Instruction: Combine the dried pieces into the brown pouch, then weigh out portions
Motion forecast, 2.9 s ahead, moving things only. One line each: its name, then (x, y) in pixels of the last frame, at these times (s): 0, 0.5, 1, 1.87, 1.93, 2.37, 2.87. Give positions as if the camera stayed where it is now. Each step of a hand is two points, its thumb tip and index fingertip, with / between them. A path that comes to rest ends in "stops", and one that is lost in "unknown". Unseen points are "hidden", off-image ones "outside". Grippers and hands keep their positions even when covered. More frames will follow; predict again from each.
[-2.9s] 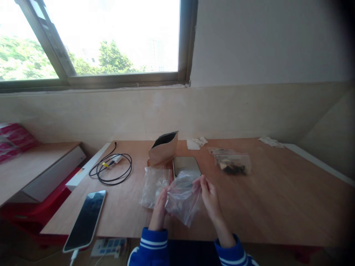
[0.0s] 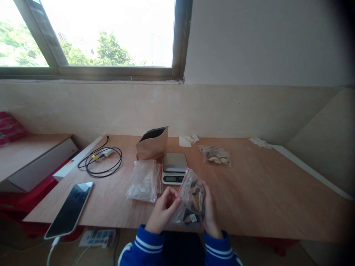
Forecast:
clear zip bag of mixed dried pieces: (190, 198) (172, 188) (171, 190) stops
left hand: (181, 199)/(178, 201) (174, 191)/(175, 195) (170, 190)/(172, 189) (174, 191)/(176, 193) (174, 191)/(176, 193) (173, 191)/(175, 194) (171, 189)/(173, 191)
right hand: (204, 183)/(196, 188) (176, 189)/(178, 199) (172, 190)/(168, 197) (172, 193)/(168, 198) (172, 193)/(166, 195) (172, 193)/(169, 201) (170, 196)/(167, 204)

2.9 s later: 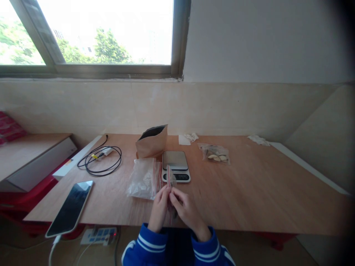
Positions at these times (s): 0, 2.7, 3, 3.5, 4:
clear zip bag of mixed dried pieces: (171, 188) (174, 192) (175, 195) (173, 196) (170, 195)
left hand: (171, 186)/(173, 189) (162, 183)/(166, 178) (167, 187)/(168, 183) (164, 184)/(167, 183) (160, 184)/(163, 182)
right hand: (170, 193)/(167, 201) (177, 190)/(173, 178) (172, 194)/(175, 174) (172, 192)/(173, 178) (171, 188)/(176, 188)

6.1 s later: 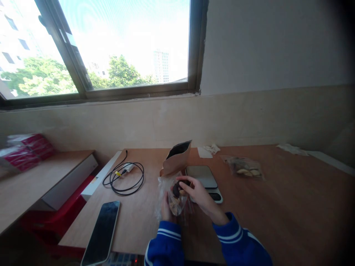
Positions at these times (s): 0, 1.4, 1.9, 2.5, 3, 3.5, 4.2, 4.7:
clear zip bag of mixed dried pieces: (176, 197) (175, 195) (175, 197) (180, 194) (187, 195) (187, 198) stops
dark dried piece: (176, 189) (178, 148) hidden hidden hidden hidden hidden hidden
left hand: (168, 190)/(173, 187) (169, 191)/(172, 188) (168, 191)/(171, 188) (167, 196)/(175, 189) (183, 201)/(179, 186) (181, 196)/(180, 187) (186, 199)/(182, 191) unknown
right hand: (180, 183)/(176, 179) (175, 148)/(172, 145) (184, 173)/(179, 176) (184, 203)/(178, 195) (188, 209)/(186, 192) (192, 199)/(191, 192) (191, 202)/(191, 192) (189, 201)/(189, 192)

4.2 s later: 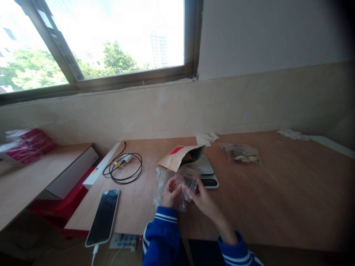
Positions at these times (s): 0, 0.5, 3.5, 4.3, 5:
clear zip bag of mixed dried pieces: (186, 185) (184, 186) (182, 188) (179, 184) (178, 183)
pale dried slice: hidden hidden (185, 187) (191, 189) (200, 166)
right hand: (185, 188)/(186, 179) (184, 187)/(185, 179) (185, 185)/(187, 183) (193, 188)/(193, 188) (195, 164)/(199, 163)

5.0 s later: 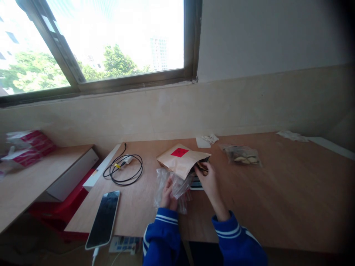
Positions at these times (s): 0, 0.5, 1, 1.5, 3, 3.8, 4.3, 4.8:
brown paper pouch: (183, 160) (183, 159) (175, 155) (165, 150) (174, 148) stops
clear zip bag of mixed dried pieces: (179, 185) (178, 184) (177, 183) (174, 182) (181, 181) (174, 164) (173, 182) (173, 186)
left hand: (175, 183)/(173, 176) (174, 182)/(172, 176) (173, 183)/(171, 176) (170, 184)/(168, 178) (175, 187)/(172, 186) (172, 165)/(173, 164) (166, 174)/(168, 179) (163, 169)/(162, 168)
right hand: (196, 166)/(199, 165) (197, 165)/(197, 163) (186, 154)/(186, 153) (164, 138)/(169, 134) (192, 178)/(191, 176) (176, 153)/(176, 156) (177, 168)/(178, 172) (179, 171)/(181, 167)

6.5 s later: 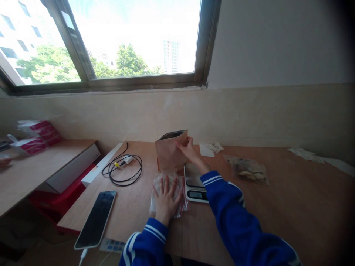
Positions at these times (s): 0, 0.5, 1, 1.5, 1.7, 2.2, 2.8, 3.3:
clear zip bag of pale dried slices: (250, 171) (250, 171) (254, 173) (247, 188) (242, 196) (216, 223) (211, 226) (214, 221)
left hand: (180, 194)/(176, 179) (174, 191)/(174, 179) (171, 188)/(167, 181) (186, 210)/(189, 208) (199, 204)/(200, 196) (198, 205)/(194, 207) (191, 209)/(190, 201) (198, 209)/(199, 206)
right hand: (177, 142)/(187, 134) (191, 149)/(200, 140) (234, 177)/(240, 167) unknown

